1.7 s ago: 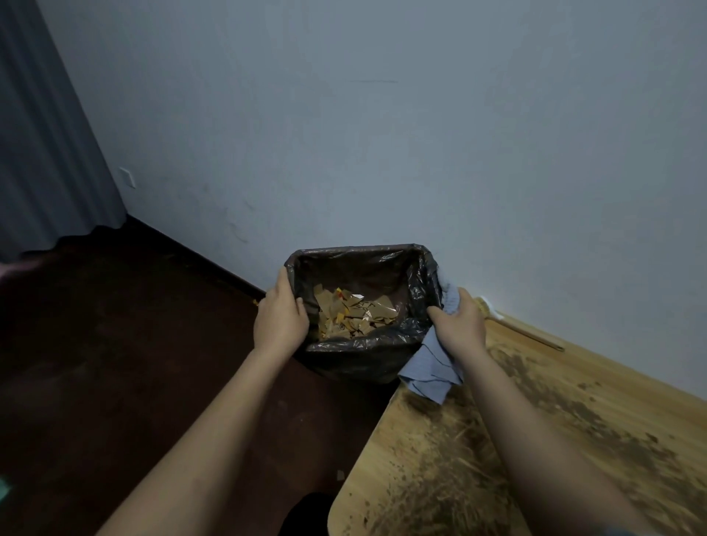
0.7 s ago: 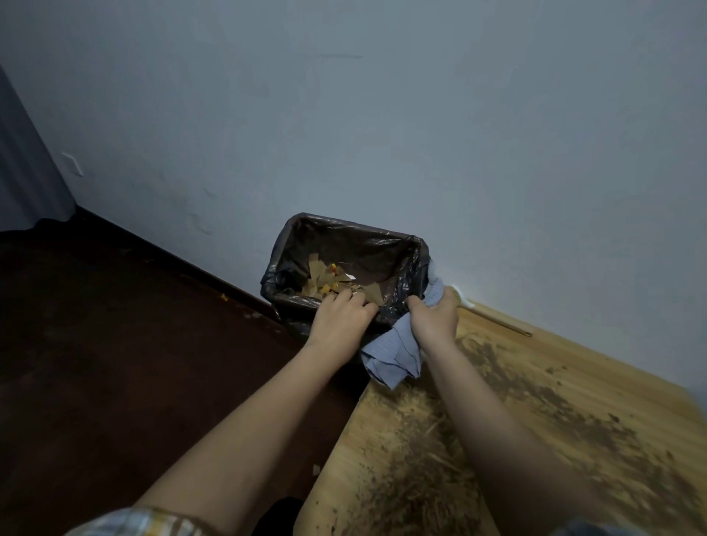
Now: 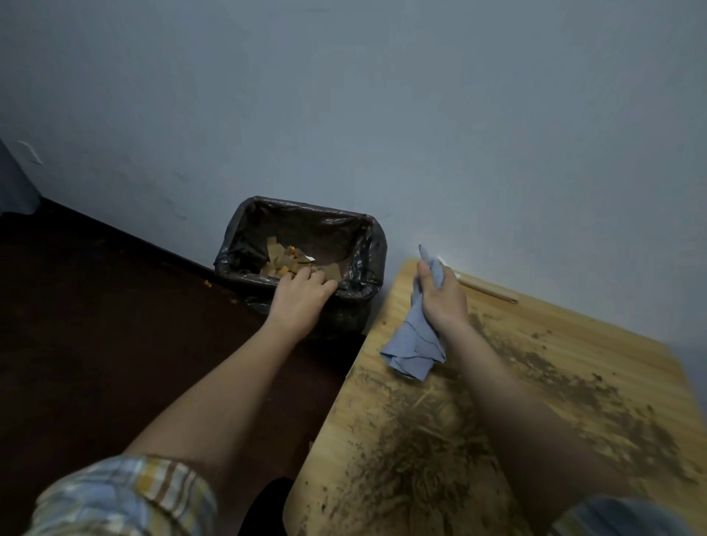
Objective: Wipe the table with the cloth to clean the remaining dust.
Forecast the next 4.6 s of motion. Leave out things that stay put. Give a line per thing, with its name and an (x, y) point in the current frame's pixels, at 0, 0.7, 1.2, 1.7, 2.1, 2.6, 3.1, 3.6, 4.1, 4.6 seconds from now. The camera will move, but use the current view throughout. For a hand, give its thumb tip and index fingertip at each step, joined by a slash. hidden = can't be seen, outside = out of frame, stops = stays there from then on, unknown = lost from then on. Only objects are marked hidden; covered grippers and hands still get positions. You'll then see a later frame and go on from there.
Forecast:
trash bin with black liner: (303, 260) (304, 288) (306, 247) (346, 256) (348, 248) (336, 246) (324, 276) (337, 314) (352, 322) (356, 320)
light blue cloth: (416, 332) (432, 338) (386, 306) (404, 319) (400, 330) (437, 333) (438, 318) (508, 303) (569, 342) (478, 339)
left hand: (315, 296)/(330, 279) (311, 322)/(323, 309) (296, 292)/(307, 287) (305, 281)/(289, 239) (336, 284)/(282, 243) (296, 264)/(264, 214) (283, 278)/(279, 249) (307, 307)/(308, 282) (331, 320)/(331, 297) (336, 320)/(338, 296)
right hand: (422, 258)/(427, 257) (421, 285)/(415, 271) (368, 239)/(391, 240) (414, 266)/(427, 252) (412, 269)/(430, 264) (435, 249)/(450, 263) (424, 260)/(427, 253) (462, 281)/(450, 270) (527, 308)/(518, 301) (465, 300)/(454, 290)

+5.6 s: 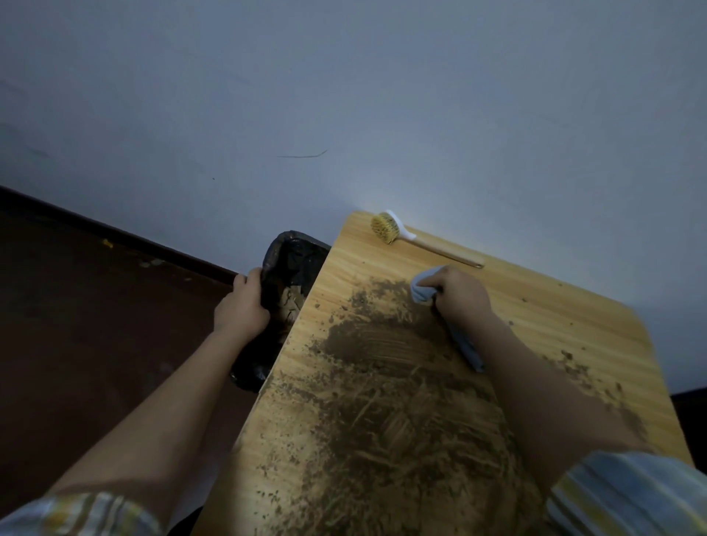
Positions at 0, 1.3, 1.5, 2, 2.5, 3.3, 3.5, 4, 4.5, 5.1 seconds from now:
trash bin with black liner: (284, 304) (275, 310) (273, 314) (276, 311) (274, 315) (272, 310) (275, 310) (276, 307) (270, 319) (273, 325)
light blue cloth: (444, 315) (352, 293) (358, 285) (417, 319) (360, 292) (327, 289) (361, 275) (349, 282) (370, 286) (421, 320)
left hand: (257, 308)/(259, 275) (246, 307)/(248, 272) (243, 311)/(244, 275) (247, 313)/(245, 277) (245, 315)/(244, 280) (246, 313)/(245, 279) (246, 312)/(245, 276) (247, 309)/(246, 275) (241, 322)/(241, 283) (248, 335)/(244, 298)
right hand: (448, 291)/(424, 286) (337, 254)/(309, 257) (339, 245)/(315, 246) (421, 297)/(395, 298) (363, 272)/(339, 274) (331, 280)/(304, 283) (369, 262)/(344, 262) (346, 272)/(324, 273) (384, 276)/(360, 272) (410, 327)/(400, 312)

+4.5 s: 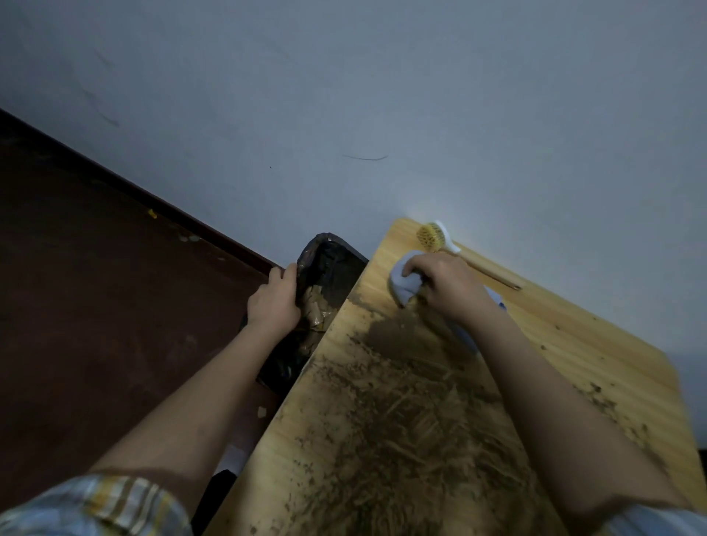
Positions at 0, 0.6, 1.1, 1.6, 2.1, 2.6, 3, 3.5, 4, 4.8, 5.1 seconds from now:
trash bin with black liner: (315, 306) (317, 312) (313, 316) (312, 320) (312, 318) (307, 322) (306, 325) (299, 335) (299, 338) (298, 334) (299, 331)
light blue cloth: (418, 290) (460, 331) (453, 333) (401, 315) (401, 317) (361, 299) (395, 311) (385, 332) (382, 339) (380, 298) (374, 317)
left hand: (289, 304)/(293, 268) (293, 317)/(294, 282) (290, 320)/(292, 284) (287, 323)/(289, 286) (287, 318)/(289, 281) (282, 318)/(285, 283) (283, 326)/(285, 286) (274, 335)/(277, 294) stops
right hand: (433, 283)/(410, 275) (448, 335)/(439, 320) (460, 327)/(443, 314) (405, 310)/(384, 304) (411, 310)/(388, 303) (367, 291)/(346, 287) (403, 306)/(380, 301) (388, 331)/(369, 326) (388, 338)/(368, 329) (387, 296)/(364, 287) (379, 314)/(358, 308)

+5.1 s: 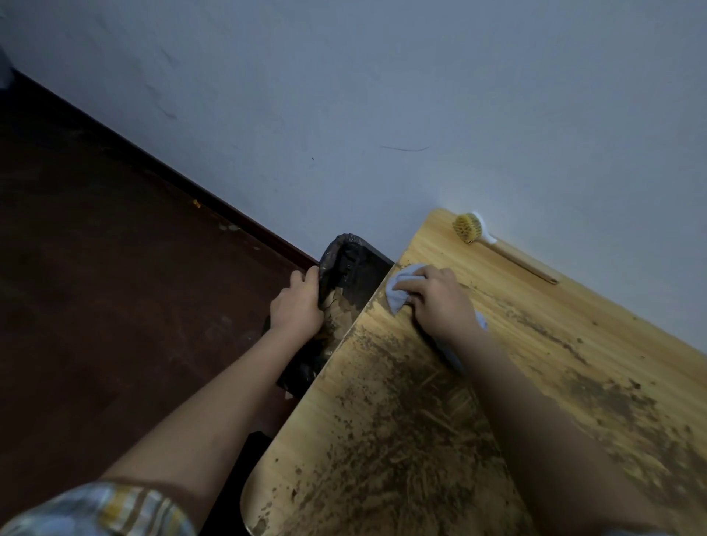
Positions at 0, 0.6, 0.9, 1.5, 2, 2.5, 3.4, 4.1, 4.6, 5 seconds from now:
trash bin with black liner: (338, 305) (330, 316) (327, 323) (320, 337) (321, 332) (321, 331) (333, 316) (343, 300) (343, 296) (337, 301)
light blue cloth: (411, 294) (430, 293) (479, 334) (488, 364) (466, 339) (442, 383) (485, 357) (464, 316) (466, 303) (429, 317)
left hand: (313, 306)/(316, 267) (304, 318)/(310, 278) (300, 327)/(305, 287) (292, 341)/(296, 300) (292, 336)/(297, 297) (289, 336)/(295, 295) (305, 322)/(309, 283) (316, 300)/(322, 265) (318, 294)/(322, 259) (307, 299)/(315, 264)
right hand: (416, 291)/(395, 285) (445, 296)/(420, 284) (489, 334)/(467, 319) (495, 363)/(473, 347) (475, 325)/(458, 310) (423, 322)/(418, 307) (466, 293)/(460, 279) (456, 259)/(453, 252) (464, 248)/(462, 248) (391, 266)/(380, 260)

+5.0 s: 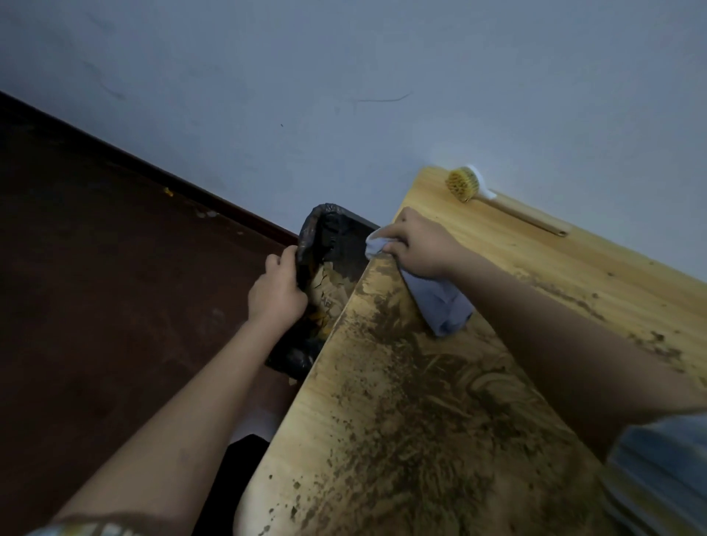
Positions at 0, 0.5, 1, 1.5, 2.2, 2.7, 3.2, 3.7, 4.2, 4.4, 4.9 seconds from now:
trash bin with black liner: (325, 285) (328, 289) (328, 290) (330, 285) (325, 294) (320, 305) (321, 313) (318, 313) (314, 317) (314, 325) (311, 326)
light blue cloth: (429, 291) (464, 287) (453, 325) (480, 271) (461, 329) (476, 325) (474, 318) (458, 325) (429, 341) (446, 346) (428, 355)
left hand: (291, 286)/(295, 246) (295, 292)/(298, 252) (296, 293)/(300, 251) (300, 287)/(301, 245) (295, 294)/(298, 254) (290, 309)/(293, 265) (290, 318)/(291, 273) (286, 315)/(290, 271) (283, 319)/(287, 277) (283, 326)/(287, 284) (280, 326)/(283, 283)
right hand: (381, 239)/(368, 233) (438, 226)/(432, 220) (400, 275)/(383, 264) (472, 212)/(471, 205) (407, 291)/(395, 286) (453, 263)/(446, 261) (446, 256)/(437, 250) (412, 268)/(399, 259) (382, 286)/(383, 309) (381, 303)/(361, 296) (377, 300)/(358, 335)

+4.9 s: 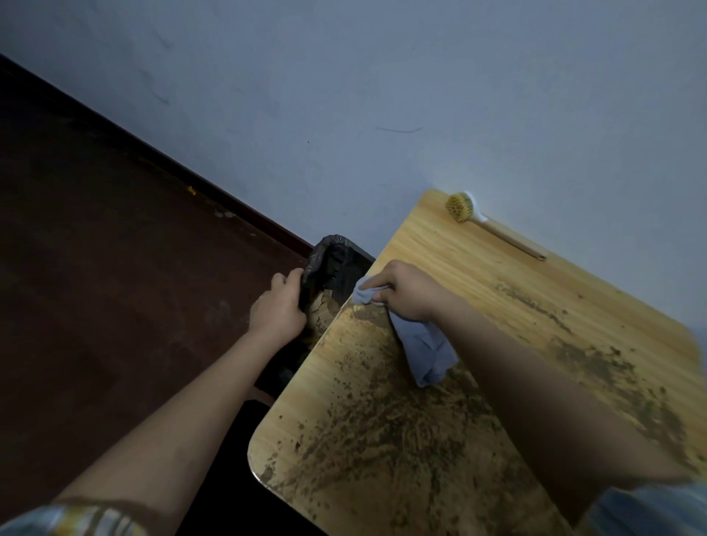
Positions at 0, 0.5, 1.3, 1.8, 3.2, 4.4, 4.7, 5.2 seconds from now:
trash bin with black liner: (320, 308) (319, 310) (320, 313) (319, 314) (311, 312) stops
light blue cloth: (418, 336) (486, 350) (454, 357) (443, 366) (396, 348) (401, 331) (432, 315) (408, 333)
left hand: (295, 304)/(301, 269) (294, 310)/(301, 275) (294, 313)/(302, 277) (293, 313)/(302, 278) (283, 306)/(287, 266) (277, 305)/(283, 267) stops
right hand: (379, 290)/(362, 312) (453, 293)/(439, 287) (417, 300)/(403, 301) (408, 314)/(385, 312) (367, 295)/(343, 296) (375, 271)/(354, 267) (415, 258)/(402, 251) (389, 275)/(376, 276)

